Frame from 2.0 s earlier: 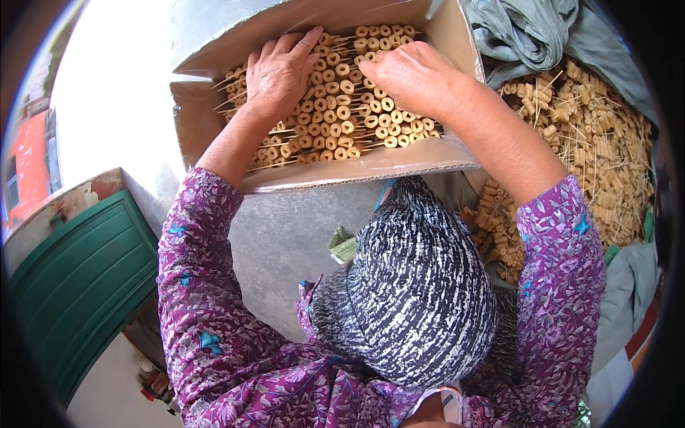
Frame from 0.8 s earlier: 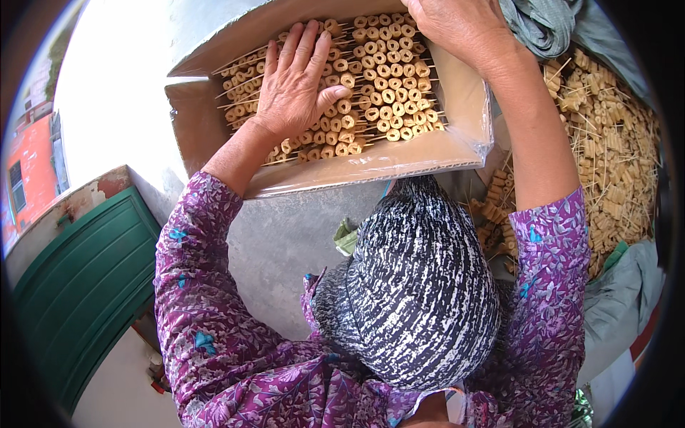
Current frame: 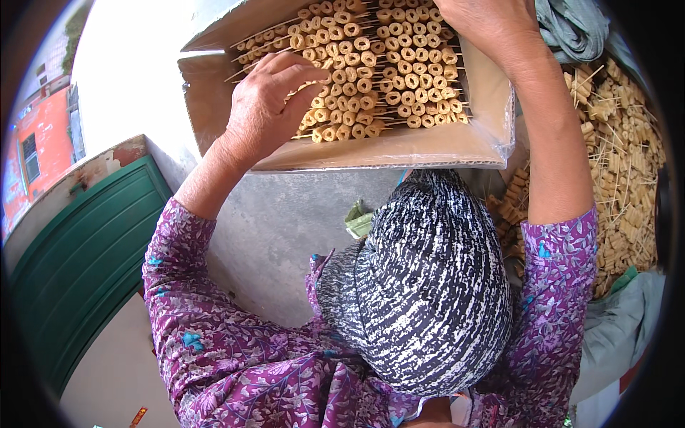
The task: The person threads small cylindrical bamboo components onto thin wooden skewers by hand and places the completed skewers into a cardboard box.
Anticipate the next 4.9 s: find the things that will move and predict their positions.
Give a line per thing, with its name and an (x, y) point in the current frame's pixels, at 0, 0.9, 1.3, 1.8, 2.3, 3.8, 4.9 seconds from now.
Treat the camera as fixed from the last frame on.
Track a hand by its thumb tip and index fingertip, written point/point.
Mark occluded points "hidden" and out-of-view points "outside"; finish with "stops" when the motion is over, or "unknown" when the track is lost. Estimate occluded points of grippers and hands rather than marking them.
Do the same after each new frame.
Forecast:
cardboard box of bamboo skewers: (348, 75) (350, 72) (347, 73) (349, 72) (346, 72) (338, 62) (323, 61)
clear plastic liner bag: (351, 86) (351, 86) (351, 86) (351, 86) (351, 86) (336, 66) (243, 76)
left hand: (318, 87)/(326, 75) (314, 121)/(320, 111) (323, 89)/(319, 59) (321, 81)/(321, 64) (323, 78)/(321, 59) (179, 51)/(198, 49) (204, 104)/(198, 88)

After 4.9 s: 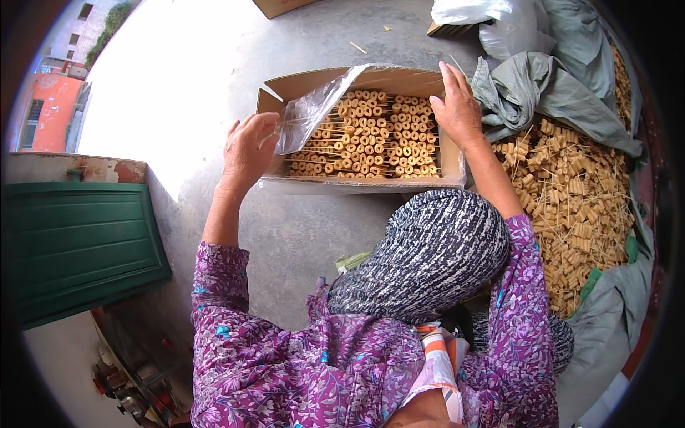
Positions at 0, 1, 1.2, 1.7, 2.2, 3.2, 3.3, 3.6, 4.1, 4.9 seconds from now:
clear plastic liner bag: (332, 118) (367, 121) (369, 121) (373, 120) (368, 115) (368, 117) (368, 119) (360, 131) (358, 136) (375, 140)
left hand: (277, 132)/(276, 120) (352, 76)/(357, 74) (339, 73)/(347, 74) (345, 75)/(353, 78) (353, 132)/(355, 133) (350, 128)/(353, 128) (351, 130)/(353, 130) (352, 147)/(351, 146) (263, 120)/(241, 92) (352, 110)/(351, 113)
right hand: (436, 96)/(444, 62) (461, 90)/(456, 93) (479, 67)/(476, 68) (466, 92)/(460, 90) (416, 119)/(423, 121) (411, 135)/(404, 133) (415, 143)/(409, 140) (434, 163)/(431, 159) (423, 124)/(426, 99) (459, 148)/(471, 155)

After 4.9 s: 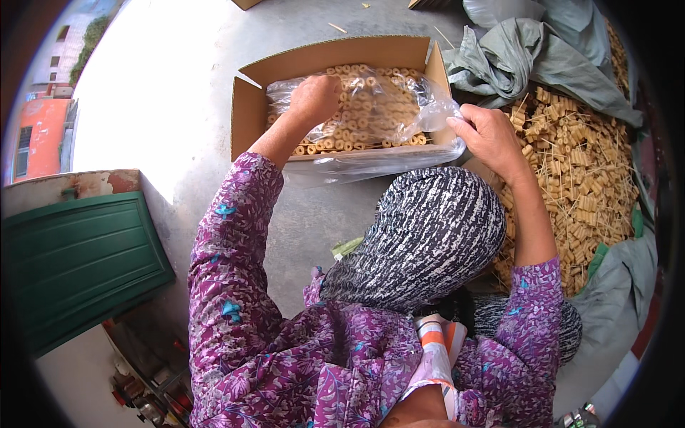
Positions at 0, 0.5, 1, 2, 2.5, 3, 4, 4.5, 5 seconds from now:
clear plastic liner bag: (359, 120) (341, 122) (345, 123) (335, 116) (338, 115) (335, 120) (348, 109) (344, 110) (348, 115)
left hand: (332, 92)/(332, 96) (297, 135)/(297, 116) (294, 186)/(288, 154) (289, 128)/(293, 121) (273, 82)/(276, 82) (274, 91)/(274, 91) (347, 140)/(361, 111) (344, 113)/(336, 70) (348, 106)/(342, 67)
right hand: (450, 120)/(464, 127) (364, 86)/(382, 92) (379, 81)/(385, 78) (353, 87)/(343, 82) (339, 63)/(349, 73) (376, 110)/(351, 94) (394, 32)/(396, 33) (372, 82)/(365, 67) (351, 89)/(357, 68)

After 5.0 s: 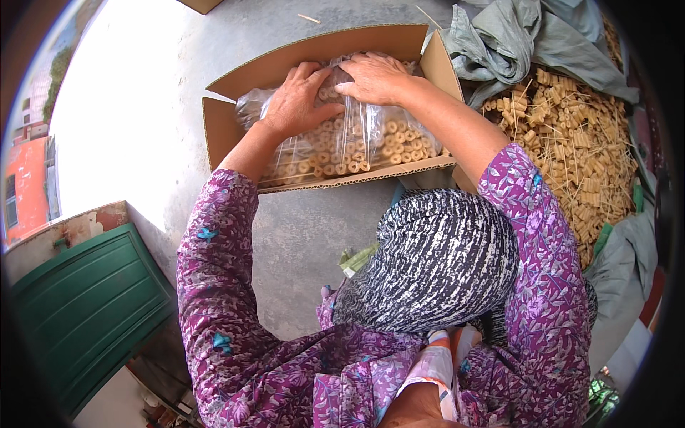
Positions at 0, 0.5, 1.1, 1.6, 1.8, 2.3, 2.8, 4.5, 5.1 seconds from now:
cardboard box of bamboo skewers: (334, 109) (334, 109) (334, 109) (335, 108) (332, 108) (331, 69) outside (420, 11) (420, 11)
clear plastic liner bag: (340, 120) (335, 126) (341, 121) outside stops
left hand: (338, 109)/(327, 67) (341, 108)/(323, 69) (334, 104)/(320, 69) (224, 188)/(216, 177) (285, 212)/(277, 203) (301, 132)/(313, 123) (341, 43)/(338, 46) (524, 246)/(536, 221) (523, 203)/(527, 179)
right hand: (339, 90)/(343, 64) (333, 86)/(334, 67) (428, 53)/(430, 32) (460, 129)/(446, 115) (441, 132)/(440, 117) (426, 111)/(435, 122) (356, 6)/(364, 21) (524, 280)/(509, 276) (499, 272)/(488, 270)

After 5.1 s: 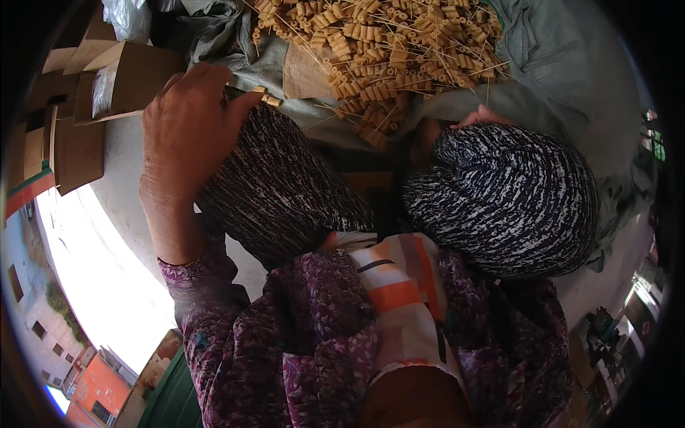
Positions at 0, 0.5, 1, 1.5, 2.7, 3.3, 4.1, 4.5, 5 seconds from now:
gray-green woven tarp: (396, 59) (396, 59) (431, 14) outside (418, 18) outside stops
loose skewer of bamboo pieces: (268, 98) (268, 98) (268, 98) (268, 98) (268, 98) (268, 98) (268, 98) outside hidden
left hand: (247, 95)/(223, 78) (255, 89)/(235, 70) (228, 72)/(226, 66) (205, 80)/(214, 75) (199, 114)/(211, 93) (168, 157)/(176, 127) (146, 190)/(173, 171) (159, 112)/(163, 100) (172, 122)/(169, 117)
right hand: (447, 126)/(437, 132) (405, 128)/(402, 131) (428, 121)/(423, 127) (413, 62)/(413, 66) (522, 37)/(516, 28) (474, 97)/(475, 96) (473, 57)/(467, 58) outside (170, 25)/(158, 24)

